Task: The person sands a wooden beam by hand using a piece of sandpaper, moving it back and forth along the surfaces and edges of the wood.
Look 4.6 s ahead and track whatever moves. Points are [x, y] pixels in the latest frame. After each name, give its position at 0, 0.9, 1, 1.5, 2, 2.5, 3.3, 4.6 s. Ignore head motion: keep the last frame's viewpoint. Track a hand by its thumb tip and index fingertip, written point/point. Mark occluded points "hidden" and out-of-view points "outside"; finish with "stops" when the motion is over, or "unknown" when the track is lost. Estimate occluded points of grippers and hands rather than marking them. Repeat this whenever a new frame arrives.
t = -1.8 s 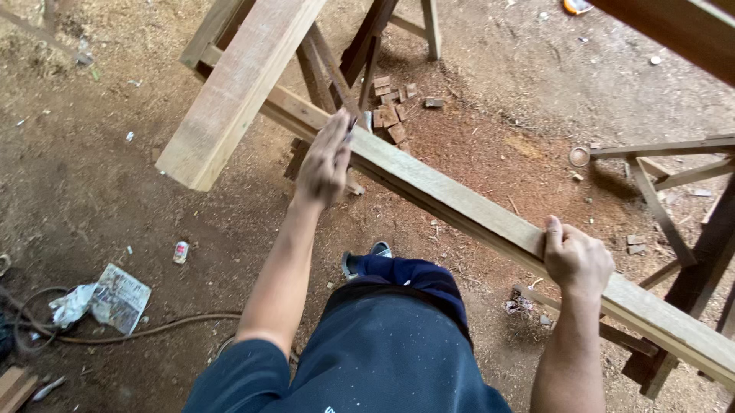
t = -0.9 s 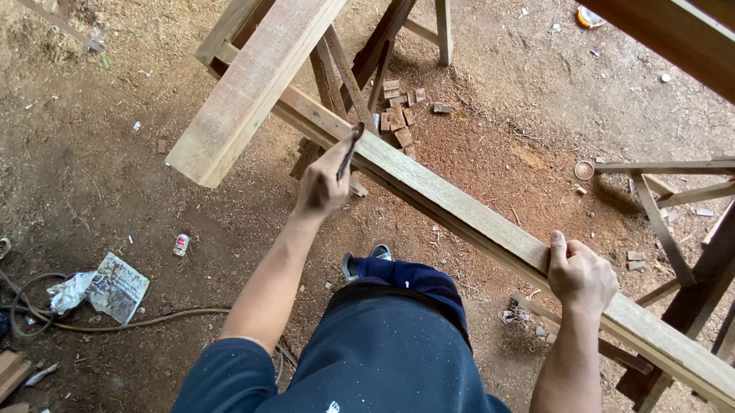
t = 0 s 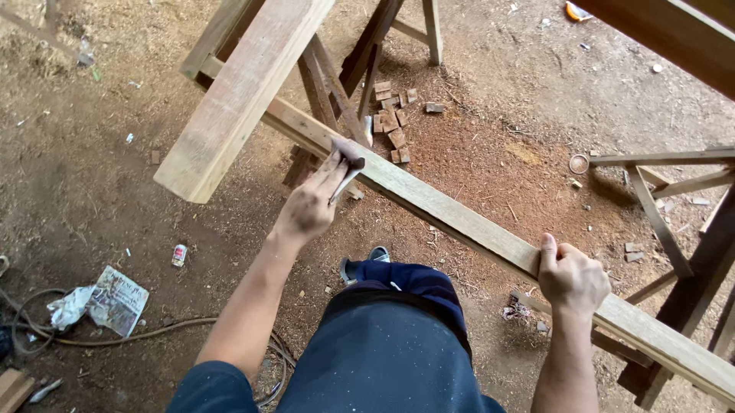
folded piece of sandpaper: [349, 159] [363, 136] [365, 139] [361, 139] [395, 168] [425, 193] [449, 197] [365, 149]
left hand: [339, 175]/[350, 160] [355, 163]/[382, 145] [357, 176]/[380, 161] [355, 162]/[364, 135] [369, 157]/[377, 135] [424, 206]/[432, 192] [442, 220]/[460, 171] [394, 163]/[395, 160]
right hand: [548, 239]/[552, 274] [554, 237]/[556, 274] [551, 236]/[556, 272] [554, 237]/[557, 271] [552, 235]/[556, 268] [552, 235]/[554, 265] [548, 242]/[552, 260] [549, 237]/[548, 257]

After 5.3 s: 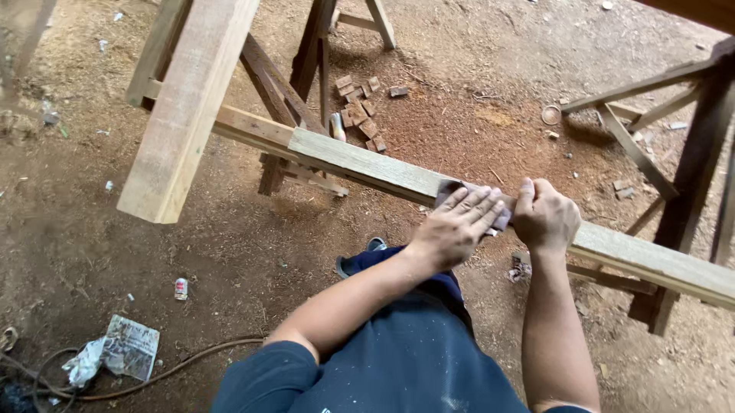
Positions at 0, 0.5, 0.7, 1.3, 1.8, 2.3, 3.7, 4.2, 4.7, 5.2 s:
folded piece of sandpaper: [471, 204] [440, 199] [437, 199] [594, 221] [568, 220] [577, 239] outside outside outside outside
long pale wooden plank: [523, 219] [527, 223] [521, 222] [538, 224] [532, 228] [537, 240] [609, 259] [618, 260] [627, 263] [605, 254]
left hand: [485, 223]/[502, 201] [426, 201]/[437, 161] [398, 185]/[387, 135] [401, 188]/[379, 154] [422, 212]/[428, 160] [506, 247]/[505, 210] [620, 290]/[604, 253] [563, 265]/[540, 224] [601, 255]/[571, 217] [552, 280]/[574, 237]
right hand: [529, 178]/[527, 194] [426, 213]/[459, 167] [413, 217]/[463, 167] [588, 207]/[614, 191] [573, 231]/[568, 214] [566, 240]/[580, 219] outside outside outside outside

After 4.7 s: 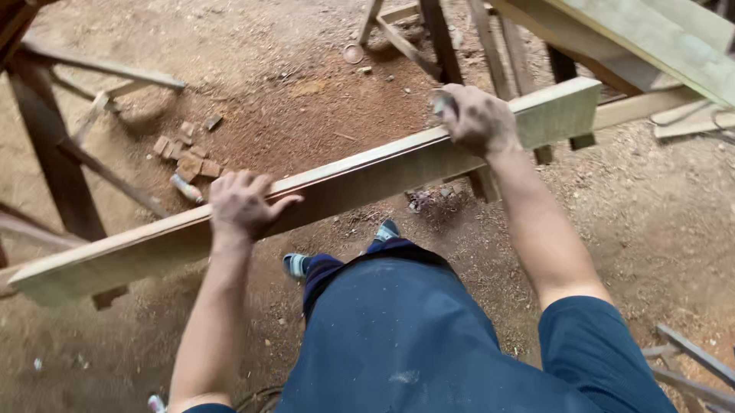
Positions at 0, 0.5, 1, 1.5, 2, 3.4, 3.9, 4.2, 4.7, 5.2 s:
folded piece of sandpaper: [442, 106] [449, 88] [437, 110] [193, 237] [198, 221] [517, 141] [530, 133] [404, 188] [460, 160] [476, 155]
long pale wooden plank: [327, 190] [313, 192] [288, 212] [266, 202] [240, 202] [271, 223] [290, 216] [296, 216] [307, 210] [302, 201]
left hand: [302, 199]/[272, 177] [290, 243]/[263, 202] [200, 269]/[131, 232] [189, 261]/[147, 210] [186, 248]/[143, 200] [336, 248]/[306, 182] [366, 226]/[347, 167] [359, 228]/[350, 167] [410, 222]/[413, 160] [453, 193]/[445, 127]
right hand: [444, 95]/[446, 97] [449, 86]/[455, 94] [428, 114]/[437, 96] [215, 235]/[200, 212] [221, 217]/[209, 196] [508, 154]/[501, 132] [510, 130]/[521, 105] [413, 175]/[408, 164] [477, 144]/[477, 137] [475, 150]/[478, 126]

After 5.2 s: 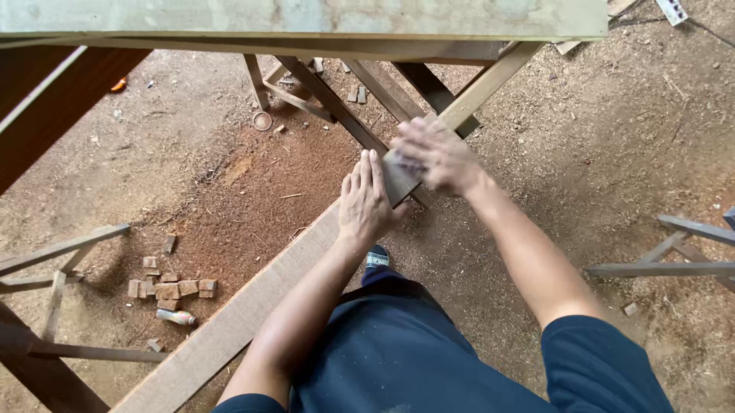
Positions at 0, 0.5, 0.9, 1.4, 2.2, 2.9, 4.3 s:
folded piece of sandpaper: [411, 161] [400, 133] [405, 135] [400, 155] [442, 108] [429, 113] [350, 241]
long pale wooden plank: [276, 287] [282, 278] [286, 263] [294, 260] [311, 250] [302, 259] [312, 271]
left hand: [409, 205]/[370, 151] [409, 195]/[367, 149] [414, 193]/[369, 143] [421, 187]/[372, 140] [429, 187]/[373, 137] [425, 190]/[371, 145] [323, 255]/[282, 236]
right hand: [408, 156]/[398, 135] [405, 138]/[388, 118] [413, 141]/[401, 117] [420, 150]/[394, 127] [438, 115]/[433, 80] [429, 121]/[417, 90] [369, 230]/[339, 225]

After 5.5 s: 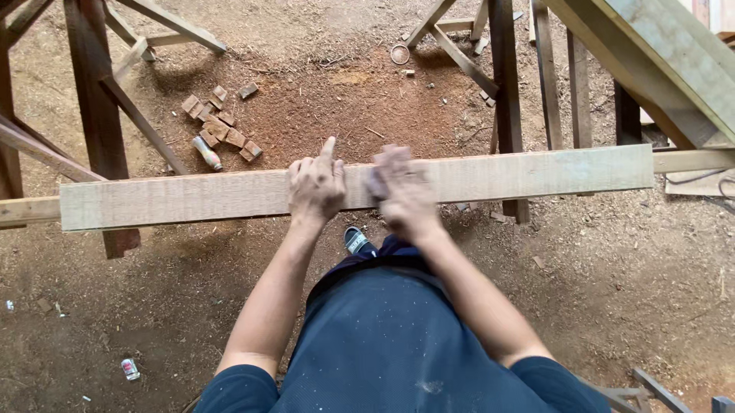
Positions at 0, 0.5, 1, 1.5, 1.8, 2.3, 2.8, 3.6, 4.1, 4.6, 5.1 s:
folded piece of sandpaper: [379, 182] [450, 166] [408, 183] [356, 178] [349, 175] [260, 188] [146, 198] [229, 192] [243, 196] [217, 207] [197, 211]
long pale wooden plank: [358, 187] [361, 186] [390, 186] [404, 179] [412, 174] [410, 176] [367, 181] [355, 190] [368, 195] [372, 200] [374, 203]
left hand: [341, 160]/[327, 135] [344, 162]/[327, 137] [426, 213]/[404, 160] [375, 181]/[355, 153] [375, 179]/[344, 170] [298, 183]/[254, 170] [184, 190]/[122, 176] [222, 195]/[207, 182] [234, 212]/[231, 193] [227, 215]/[214, 193] [223, 216]/[182, 184]
right hand: [409, 188]/[396, 155] [448, 164]/[459, 132] [467, 146]/[457, 115] [433, 165]/[438, 140] [435, 159]/[439, 137] [443, 156]/[440, 134] [361, 151]/[374, 141] [297, 179]/[311, 147] [315, 183]/[330, 157] [312, 185]/[327, 166] [315, 187]/[330, 167]

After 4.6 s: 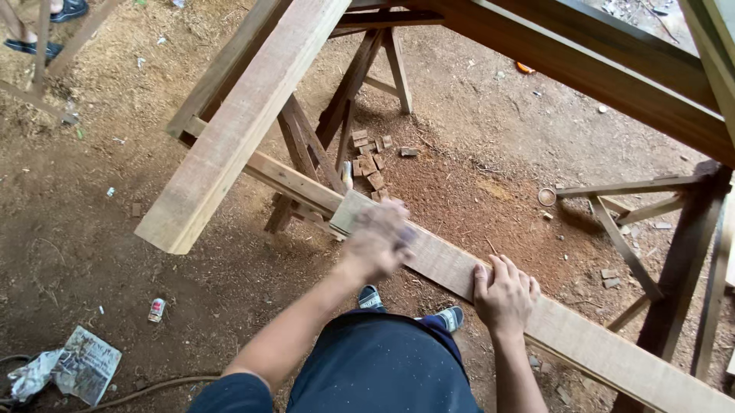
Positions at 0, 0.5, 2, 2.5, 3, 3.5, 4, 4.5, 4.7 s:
folded piece of sandpaper: [400, 235] [387, 230] [392, 226] [398, 230] [408, 233] [415, 234] [439, 235] [459, 246] [429, 229]
long pale wooden plank: [540, 318] [541, 322] [549, 321] [542, 305] [554, 304] [574, 310] [587, 313] [575, 311] [571, 307]
left hand: [408, 249]/[400, 221] [407, 248]/[390, 203] [416, 244]/[392, 195] [420, 248]/[398, 203] [438, 247]/[418, 204] [445, 254]/[420, 227] [462, 248]/[433, 214] [472, 254]/[452, 222] [448, 237]/[428, 205]
right hand: [480, 265]/[495, 255] [483, 269]/[498, 258] [490, 269]/[505, 260] [502, 265]/[514, 257] [513, 264]/[517, 255] [512, 272]/[515, 250] [493, 301]/[517, 247] [506, 288]/[523, 249] [499, 273]/[512, 244]

